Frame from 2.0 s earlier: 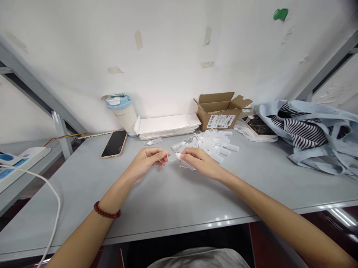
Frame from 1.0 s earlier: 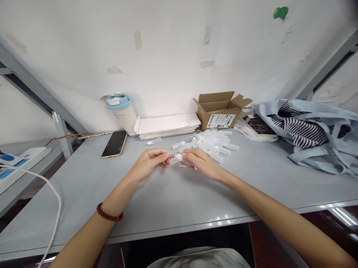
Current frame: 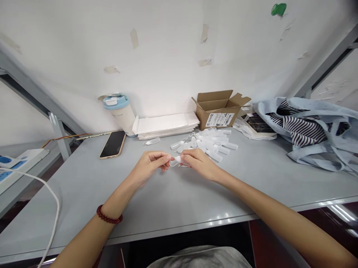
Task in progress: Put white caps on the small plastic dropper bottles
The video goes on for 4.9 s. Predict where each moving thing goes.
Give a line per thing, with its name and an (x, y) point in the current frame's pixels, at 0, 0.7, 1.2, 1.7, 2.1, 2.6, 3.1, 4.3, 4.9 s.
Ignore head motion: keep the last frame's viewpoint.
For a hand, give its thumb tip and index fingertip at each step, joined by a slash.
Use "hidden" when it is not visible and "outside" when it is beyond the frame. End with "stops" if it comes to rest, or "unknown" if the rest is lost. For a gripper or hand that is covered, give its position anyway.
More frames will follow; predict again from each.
small clear dropper bottle with white cap: (180, 159) (180, 162) (180, 158) (180, 160) (179, 163) (178, 160) (174, 150) (156, 144) (154, 142)
left hand: (172, 157)/(172, 165) (174, 161)/(174, 170) (169, 153)/(172, 161) (174, 158)/(172, 165) (175, 161)/(173, 169) (168, 151)/(172, 161) (160, 146)/(160, 154) (151, 146)/(151, 144) (167, 150)/(170, 154)
right hand: (184, 157)/(186, 167) (183, 161)/(185, 171) (182, 155)/(187, 165) (182, 158)/(186, 168) (182, 162)/(185, 170) (181, 159)/(184, 167) (186, 145)/(187, 153) (202, 168)/(194, 165) (193, 167)/(185, 162)

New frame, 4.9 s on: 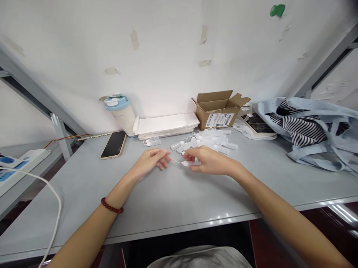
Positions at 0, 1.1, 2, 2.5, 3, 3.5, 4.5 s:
small clear dropper bottle with white cap: (191, 163) (188, 156) (188, 158) (188, 157) (187, 158) (187, 158) (184, 151)
left hand: (167, 150)/(170, 154) (177, 159)/(180, 164) (176, 163)/(180, 164) (177, 162)/(181, 165) (176, 164)/(181, 166) (174, 161)/(178, 160) (170, 157)/(173, 161)
right hand: (193, 167)/(185, 162) (190, 156)/(184, 158) (191, 159)/(185, 163) (189, 157)/(184, 160) (190, 161)/(183, 164) (189, 159)/(184, 161) (186, 149)/(182, 152)

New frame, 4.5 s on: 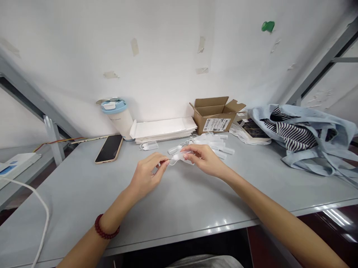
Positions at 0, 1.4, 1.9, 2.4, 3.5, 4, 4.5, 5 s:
small clear dropper bottle with white cap: (181, 156) (181, 159) (181, 156) (155, 149) stops
small clear dropper bottle with white cap: (175, 150) (175, 150) (175, 150) (175, 150) (174, 151) (181, 146) (180, 150) (180, 151)
left hand: (168, 162)/(170, 166) (169, 165)/(172, 168) (167, 162)/(169, 165) (152, 160)/(150, 163) (162, 165)/(163, 163) (164, 157)/(163, 145) (163, 158)/(166, 158) (164, 158)/(167, 158)
right hand: (184, 154)/(180, 157) (182, 157)/(181, 161) (181, 158)/(182, 156) (182, 158)/(177, 152) (181, 153)/(174, 156) (185, 147)/(186, 146) (183, 151)/(183, 149) (183, 152)/(182, 148)

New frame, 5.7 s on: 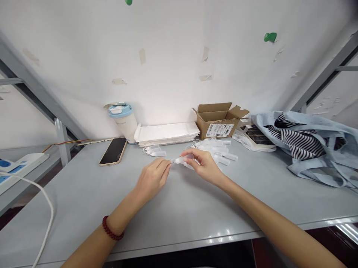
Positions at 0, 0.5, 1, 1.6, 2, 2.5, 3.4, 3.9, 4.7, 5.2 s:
small clear dropper bottle with white cap: (183, 159) (183, 159) (182, 161) (181, 165) (181, 165) (182, 163) (166, 151) (155, 146) stops
left hand: (169, 166)/(171, 167) (169, 166)/(173, 166) (170, 164)/(173, 166) (171, 167)/(173, 172) (171, 167)/(173, 171) (171, 166)/(173, 168) (156, 154)/(157, 157) (143, 149)/(143, 144) (162, 159)/(165, 153) (168, 162)/(169, 152)
right hand: (185, 158)/(181, 157) (184, 162)/(180, 159) (185, 163)/(180, 161) (186, 165)/(178, 165) (185, 166)/(178, 165) (183, 165)/(178, 163) (183, 164)/(179, 153) (181, 168)/(182, 166) (185, 164)/(183, 166) (185, 156)/(186, 156)

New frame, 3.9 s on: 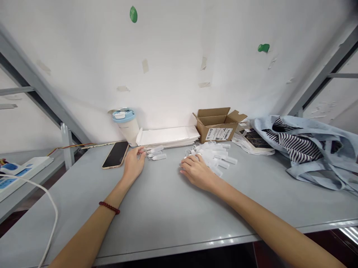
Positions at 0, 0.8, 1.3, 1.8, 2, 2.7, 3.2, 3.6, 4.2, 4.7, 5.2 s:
small clear dropper bottle with white cap: (183, 162) (182, 164) (185, 160) (185, 161) (185, 161) (184, 163) (185, 163) (184, 167) (184, 171) (184, 166) (184, 164)
left hand: (145, 152)/(145, 148) (163, 162)/(166, 156) (169, 165)/(170, 155) (166, 165)/(170, 162) (169, 165)/(172, 166) (171, 167)/(174, 170) (173, 170)/(176, 173) (174, 172)/(176, 176) (175, 176)/(178, 179) (173, 171)/(175, 172) (172, 166)/(173, 166)
right hand: (182, 171)/(182, 169) (186, 167)/(183, 169) (185, 159)/(187, 160) (186, 159)/(186, 160) (185, 159)/(186, 159) (185, 159)/(186, 161) (187, 158)/(187, 161) (187, 162)/(186, 166) (185, 166)/(185, 169) (182, 166)/(182, 168) (185, 166)/(182, 164)

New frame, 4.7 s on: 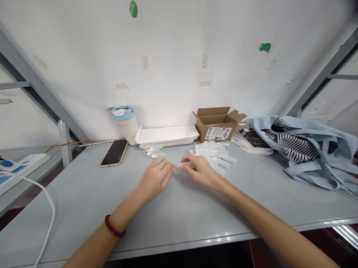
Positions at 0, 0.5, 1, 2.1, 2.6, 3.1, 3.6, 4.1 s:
small clear dropper bottle with white cap: (183, 165) (183, 163) (181, 163) (185, 167) (183, 170) (182, 168) (157, 152) (158, 151)
left hand: (172, 169)/(174, 171) (171, 165)/(172, 165) (171, 163)/(171, 171) (174, 168)/(176, 173) (174, 169)/(174, 177) (173, 169)/(173, 177) (149, 152)/(150, 157) (149, 153)/(149, 150)
right hand: (181, 165)/(181, 167) (185, 164)/(181, 162) (185, 165)/(186, 164) (190, 165)/(190, 165) (189, 169)/(189, 169) (188, 168)/(189, 167) (190, 173)/(196, 169) (189, 172)/(188, 172)

